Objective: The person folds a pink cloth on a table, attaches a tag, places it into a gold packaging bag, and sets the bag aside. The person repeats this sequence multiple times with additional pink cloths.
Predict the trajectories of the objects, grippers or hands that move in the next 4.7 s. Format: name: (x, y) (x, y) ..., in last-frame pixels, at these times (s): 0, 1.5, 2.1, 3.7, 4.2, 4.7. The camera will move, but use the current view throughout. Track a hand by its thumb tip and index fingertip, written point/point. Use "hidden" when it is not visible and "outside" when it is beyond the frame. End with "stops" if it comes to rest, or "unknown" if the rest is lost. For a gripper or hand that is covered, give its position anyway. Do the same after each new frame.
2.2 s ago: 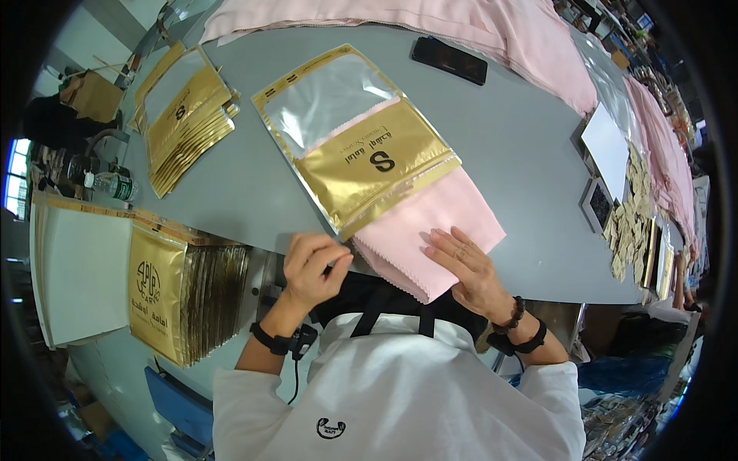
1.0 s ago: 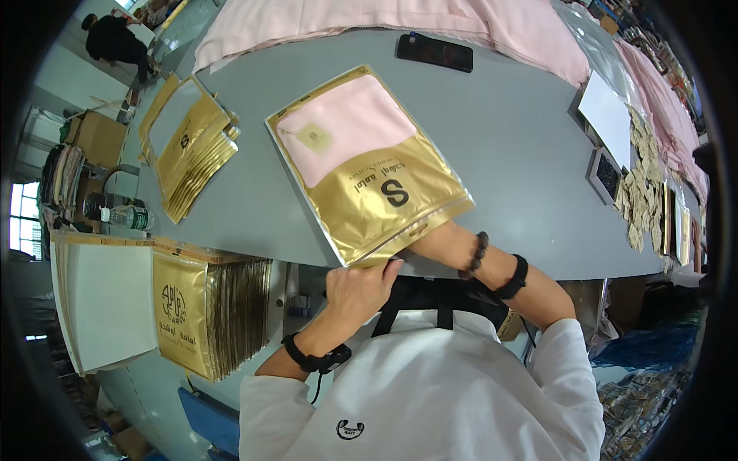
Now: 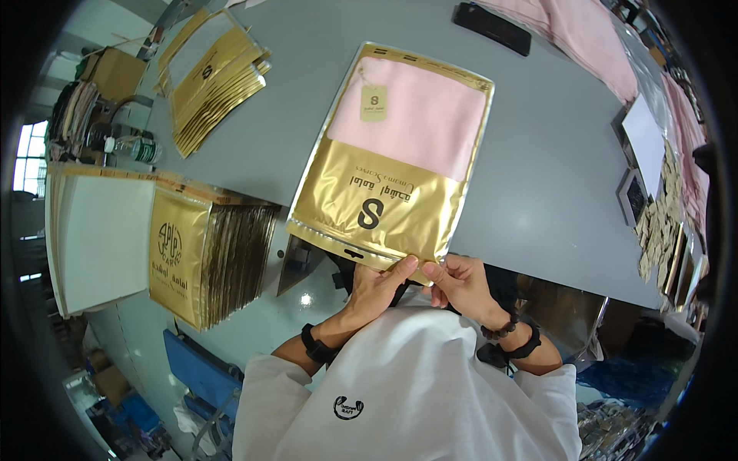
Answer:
gold packaging bag: (392, 161) (173, 251) (170, 245) stops
folded pink cloth with tag: (404, 127) (162, 281) (164, 273) hidden hidden hidden
pink cloth: (565, 29) (565, 29) (565, 29) outside outside outside
left hand: (413, 259)/(414, 255) (177, 263)/(187, 260) (194, 245)/(214, 251) (509, 5)/(502, 2) outside outside
right hand: (424, 264)/(428, 285) (493, 218)/(486, 212) (524, 174)/(516, 173) (577, 12)/(577, 14) (551, 25)/(555, 16) (554, 28)/(560, 11)

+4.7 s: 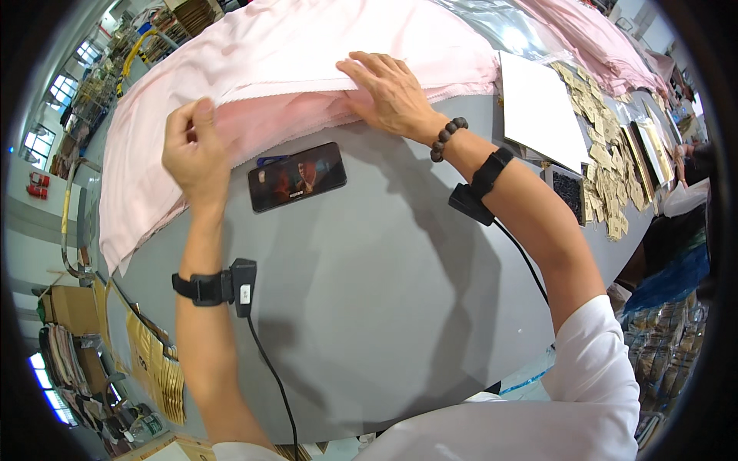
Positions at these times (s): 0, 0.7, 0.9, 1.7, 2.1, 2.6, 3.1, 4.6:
pink cloth: (300, 55) (319, 113) (303, 136) (296, 128) (243, 173) (216, 178) (237, 252) outside
left hand: (205, 103)/(206, 111) (260, 198)/(246, 176) (410, 212)/(422, 185) (440, 280)/(448, 263) (249, 216)/(297, 149) (139, 227)/(139, 221) (120, 289)/(123, 282) (126, 412)/(118, 393)
right hand: (357, 90)/(348, 63) (488, 198)/(473, 204) (466, 252)/(448, 253) (604, 148)/(608, 112) (691, 192)/(703, 167) (666, 181)/(660, 161) (627, 146)/(619, 122) unknown

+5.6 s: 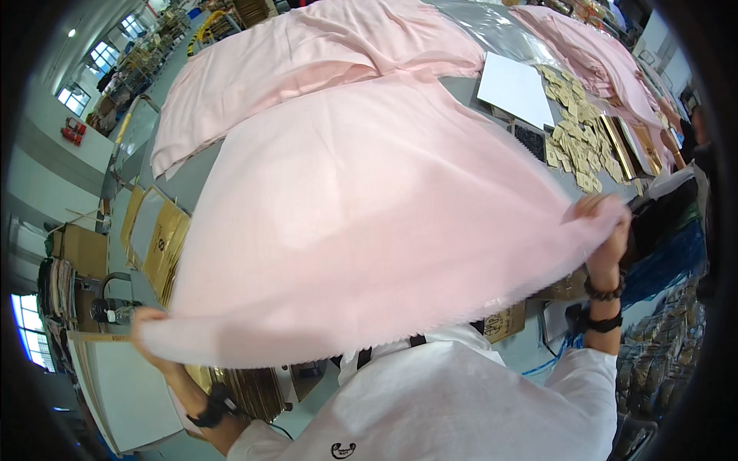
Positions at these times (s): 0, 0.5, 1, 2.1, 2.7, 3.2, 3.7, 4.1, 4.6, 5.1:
pink cloth: (369, 219) (362, 203) (355, 204) (359, 196) (371, 240) (379, 230) stops
cardboard insert sheet: (513, 89) (513, 89) (513, 89) (513, 89) (513, 89) (513, 89) (510, 83) (519, 81) (349, 193) (315, 251)
left hand: (158, 321)/(159, 321) (217, 237)/(215, 231) (220, 155)/(219, 157) (183, 206)/(174, 197) (259, 272)/(251, 248) (245, 279)/(238, 263) (246, 281)/(239, 267) (248, 280)/(241, 265) (276, 237)/(294, 228) (262, 268)/(252, 252)
right hand: (598, 215)/(591, 218) (479, 156)/(481, 152) (444, 77)/(447, 84) (480, 98)/(479, 87) (470, 194)/(466, 173) (504, 118)/(507, 104) (516, 114)/(522, 106) (528, 99)/(530, 95) (447, 169)/(441, 170) (485, 200)/(485, 188)

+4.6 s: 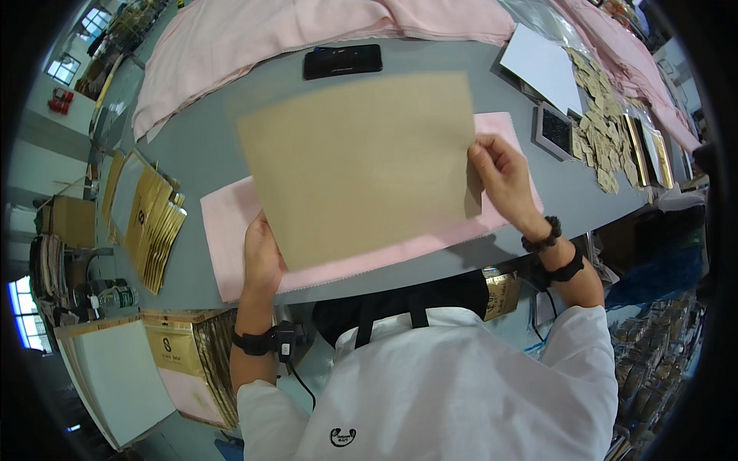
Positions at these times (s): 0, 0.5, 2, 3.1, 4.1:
pink cloth: (386, 254) (386, 254) (289, 228) (339, 206) (371, 190)
cardboard insert sheet: (363, 167) (313, 226) hidden hidden hidden
left hand: (268, 210)/(288, 198) (251, 242)/(240, 223) (232, 248)/(225, 236) (272, 244)/(253, 219) (295, 227)/(284, 205)
right hand: (476, 146)/(467, 145) (507, 183)/(507, 169) (365, 193)/(367, 186) (445, 232)/(427, 214) (573, 150)/(577, 150)

